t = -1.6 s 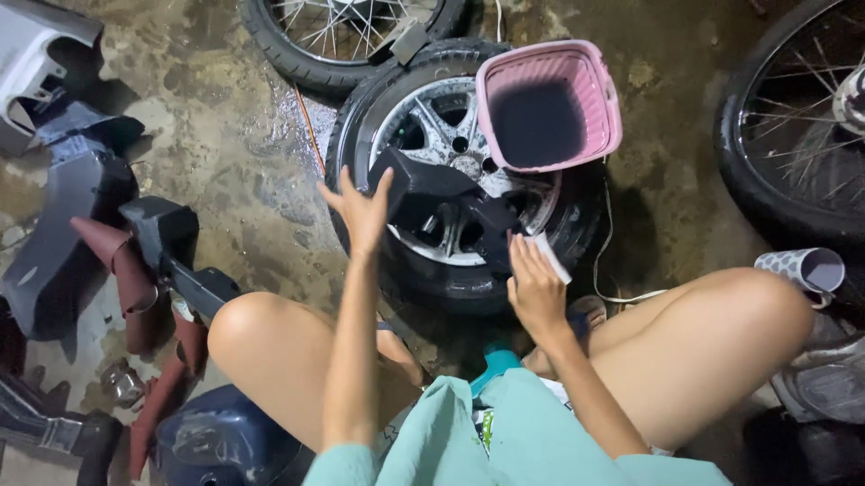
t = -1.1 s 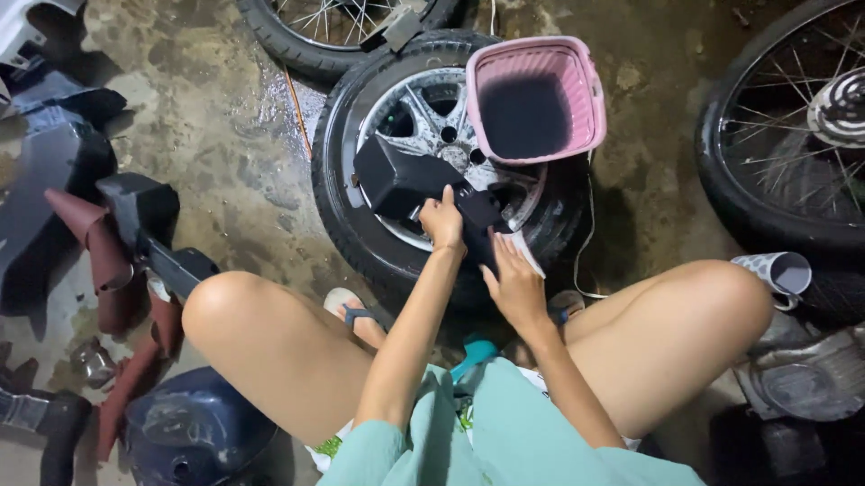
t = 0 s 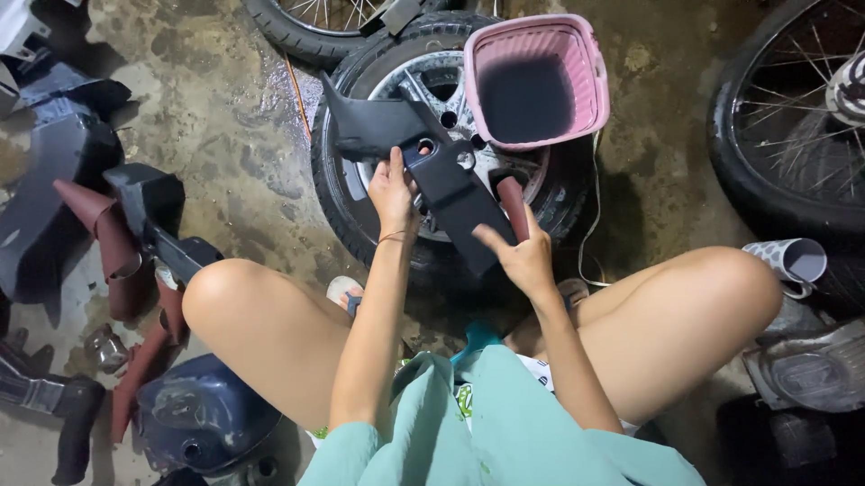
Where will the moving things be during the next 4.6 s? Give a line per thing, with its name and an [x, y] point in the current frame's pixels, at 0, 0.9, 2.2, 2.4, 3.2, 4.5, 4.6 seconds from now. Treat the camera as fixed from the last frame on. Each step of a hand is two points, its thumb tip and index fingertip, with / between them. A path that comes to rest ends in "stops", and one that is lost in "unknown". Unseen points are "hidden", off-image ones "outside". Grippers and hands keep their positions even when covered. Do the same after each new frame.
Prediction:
black plastic fairing panel: [419, 159] [399, 175] [399, 175] [397, 174] [389, 131] [383, 210] [384, 212]
folded red and white sandpaper: [512, 205] [486, 220] [475, 215] [485, 202] [514, 207] [510, 214] [509, 217]
left hand: [394, 156]/[402, 164] [423, 173]/[388, 176] [425, 177]/[400, 182] [425, 178]/[408, 182] [394, 137]/[371, 128] [448, 206]/[426, 205] [458, 200]/[436, 209]
right hand: [471, 229]/[505, 195] [448, 233]/[463, 202] [436, 227]/[455, 201] [448, 211]/[467, 187] [513, 218]/[516, 204] [478, 224]/[485, 204] [468, 228]/[486, 207]

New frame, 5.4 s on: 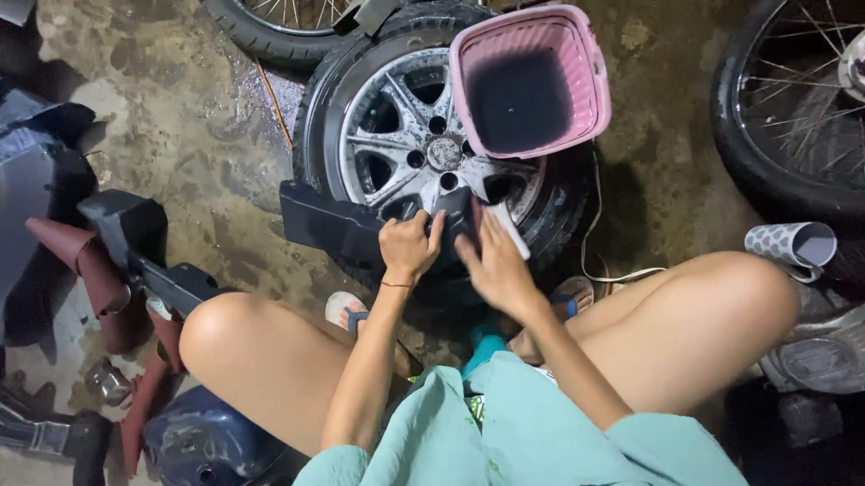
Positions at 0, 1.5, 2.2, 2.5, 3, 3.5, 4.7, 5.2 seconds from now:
folded red and white sandpaper: [500, 227] [500, 232] [491, 240] [502, 232] [504, 232] [508, 237] [515, 257] [513, 252]
right hand: [451, 236]/[474, 209] [448, 227]/[481, 218] [436, 250]/[467, 240] [449, 223]/[481, 220] [452, 216]/[479, 218] [462, 227]/[483, 218] [478, 258]/[500, 245] [499, 245]/[504, 227]

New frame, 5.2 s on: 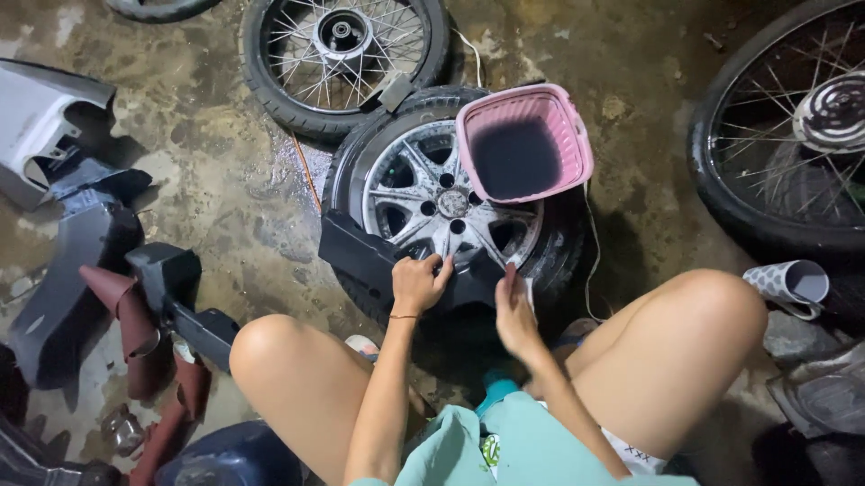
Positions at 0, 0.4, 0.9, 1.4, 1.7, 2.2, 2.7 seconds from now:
right hand: [504, 278]/[508, 265] [507, 290]/[506, 264] [527, 274]/[517, 285] [514, 284]/[516, 268] [513, 292]/[515, 277] [505, 274]/[506, 267] [516, 269]/[517, 273]

